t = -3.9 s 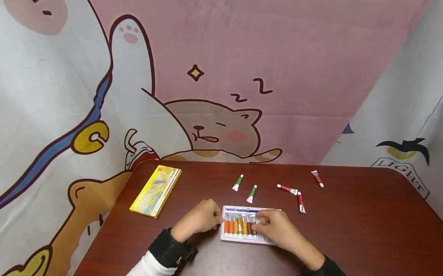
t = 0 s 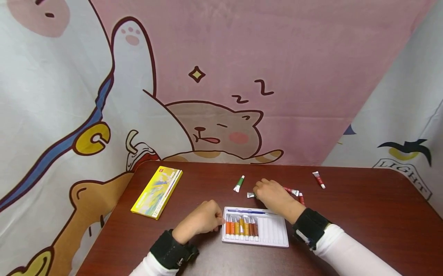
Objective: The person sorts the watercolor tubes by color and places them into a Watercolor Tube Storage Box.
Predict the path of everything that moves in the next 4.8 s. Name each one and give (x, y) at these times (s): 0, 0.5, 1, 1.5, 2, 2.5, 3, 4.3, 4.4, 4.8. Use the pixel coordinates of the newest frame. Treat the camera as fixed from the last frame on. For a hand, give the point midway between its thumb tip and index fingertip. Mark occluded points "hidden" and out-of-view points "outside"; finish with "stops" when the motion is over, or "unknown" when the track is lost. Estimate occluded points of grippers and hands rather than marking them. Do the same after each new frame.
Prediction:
green watercolor tube: (255, 195) (258, 194) (262, 203) (263, 221) (263, 227) stops
right hand: (258, 196) (260, 199) (263, 211) (267, 230) (265, 236) (260, 237) stops

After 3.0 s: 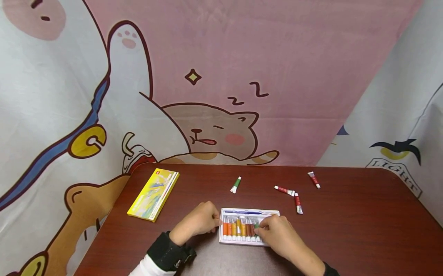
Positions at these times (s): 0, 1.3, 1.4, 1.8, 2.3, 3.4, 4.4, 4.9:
green watercolor tube: (236, 184) (236, 184) (236, 184) (236, 184) (236, 184) (238, 186) (259, 190) (264, 199)
right hand: (258, 236) (259, 240) (260, 240) (260, 239) (252, 210) (239, 190) (261, 195) (266, 206)

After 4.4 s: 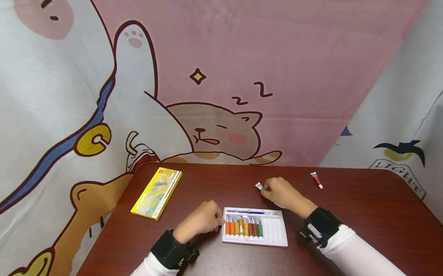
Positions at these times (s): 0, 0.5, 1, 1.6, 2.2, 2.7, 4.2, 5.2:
green watercolor tube: (262, 189) (267, 198) (267, 215) (265, 228) stops
right hand: (263, 195) (269, 205) (268, 224) (270, 236) (266, 235) (268, 237) (266, 238) (302, 202)

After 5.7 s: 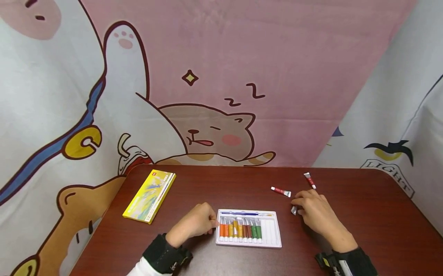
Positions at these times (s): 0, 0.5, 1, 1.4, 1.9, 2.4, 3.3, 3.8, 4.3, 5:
red watercolor tube: (296, 205) (298, 208) (297, 204) (285, 206) (272, 216) (266, 228) (264, 229) stops
right hand: (297, 209) (300, 215) (297, 210) (285, 212) (272, 224) (267, 236) (265, 240) stops

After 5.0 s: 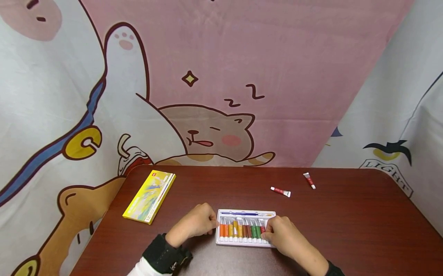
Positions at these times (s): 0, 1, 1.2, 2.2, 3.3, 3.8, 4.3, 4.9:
red watercolor tube: (309, 180) (309, 180) (309, 180) (309, 180) (314, 200) (309, 211) (288, 218) (272, 226)
right hand: (265, 241) (266, 222) (273, 203) (314, 184) (318, 207) (314, 220) (291, 227) (276, 236)

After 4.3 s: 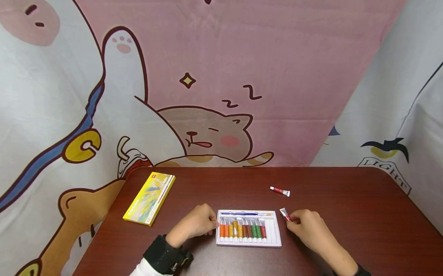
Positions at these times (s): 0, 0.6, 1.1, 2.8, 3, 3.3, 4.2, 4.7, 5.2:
red watercolor tube: (287, 217) (271, 225) (268, 229) stops
red watercolor tube: (280, 191) (280, 191) (280, 191) (280, 191) (280, 191) (280, 191) (280, 191) (286, 193) (292, 194)
right hand: (290, 226) (275, 235) (267, 236) (270, 240) (270, 240) (270, 240) (284, 196) (289, 195) (297, 194)

